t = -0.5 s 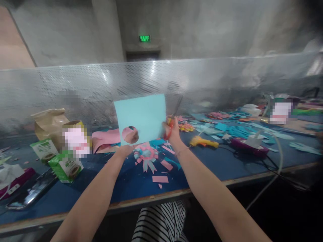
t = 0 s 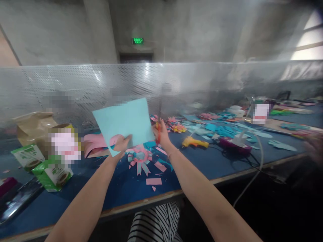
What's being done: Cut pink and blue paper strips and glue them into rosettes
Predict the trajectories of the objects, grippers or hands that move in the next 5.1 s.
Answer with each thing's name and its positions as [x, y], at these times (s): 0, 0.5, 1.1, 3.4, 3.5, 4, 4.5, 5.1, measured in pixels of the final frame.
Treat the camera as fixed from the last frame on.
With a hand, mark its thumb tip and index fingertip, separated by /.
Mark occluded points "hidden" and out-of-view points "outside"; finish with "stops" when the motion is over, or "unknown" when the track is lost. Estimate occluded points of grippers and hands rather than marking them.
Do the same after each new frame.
light blue paper sheet with round hole: [120, 122] [103, 123] [108, 123] hidden [112, 123] stops
red and yellow scissors: [158, 125] [147, 132] stops
right hand: [151, 127]/[155, 123] [143, 139]/[146, 135] [142, 138]/[145, 136] [143, 136]/[144, 137] unknown

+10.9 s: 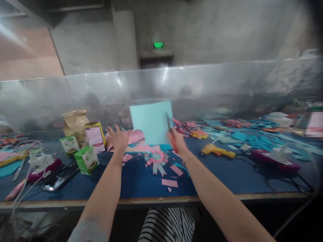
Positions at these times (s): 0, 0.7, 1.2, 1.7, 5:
light blue paper sheet with round hole: [152, 123] [154, 122] [154, 121] [156, 121] [154, 133]
red and yellow scissors: [171, 130] [173, 132] [175, 133] [178, 134] hidden
left hand: [129, 131]/[116, 126] [130, 130]/[127, 124] [146, 133]/[146, 133] [140, 136]/[145, 136] [157, 142]/[148, 146]

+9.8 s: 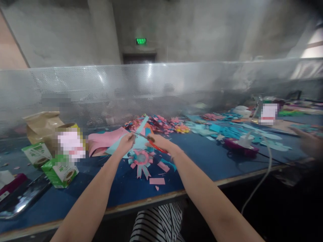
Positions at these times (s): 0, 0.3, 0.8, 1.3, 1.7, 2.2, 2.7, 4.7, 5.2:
red and yellow scissors: [150, 141] [151, 140] [151, 140] [160, 143] [164, 143] [170, 143] stops
yellow glue gun: hidden hidden [213, 132] [213, 132] [213, 132] [213, 132] [213, 132] hidden [194, 129]
light blue paper strip: [135, 136] [135, 138] [136, 138] [133, 142] [128, 145] [123, 142] [142, 135] hidden hidden
left hand: [135, 136]/[134, 141] [136, 136]/[134, 142] [137, 137]/[135, 141] [134, 143]/[134, 143] [126, 146]/[127, 148] [123, 137]/[124, 137] [138, 138]/[138, 136] unknown
right hand: [145, 146]/[148, 142] [145, 145]/[149, 143] [145, 143]/[151, 143] [164, 142]/[163, 139] unknown

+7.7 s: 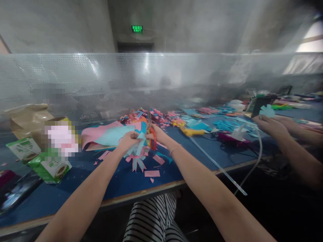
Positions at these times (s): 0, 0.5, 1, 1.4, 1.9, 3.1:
red and yellow scissors: [151, 134] [155, 129] [154, 128] [155, 128] [156, 129] [174, 118]
light blue paper strip: [141, 140] [148, 138] [143, 135] [142, 132] [140, 126] [136, 130]
left hand: [143, 140]/[140, 138] [139, 139]/[140, 141] [141, 140]/[140, 141] [137, 134]/[136, 134] [137, 131]/[133, 128] [139, 135]/[135, 135]
right hand: [145, 137]/[148, 129] [150, 130]/[152, 124] [148, 131]/[151, 125] [149, 131]/[151, 125] [148, 130]/[152, 126] [170, 111]/[171, 115]

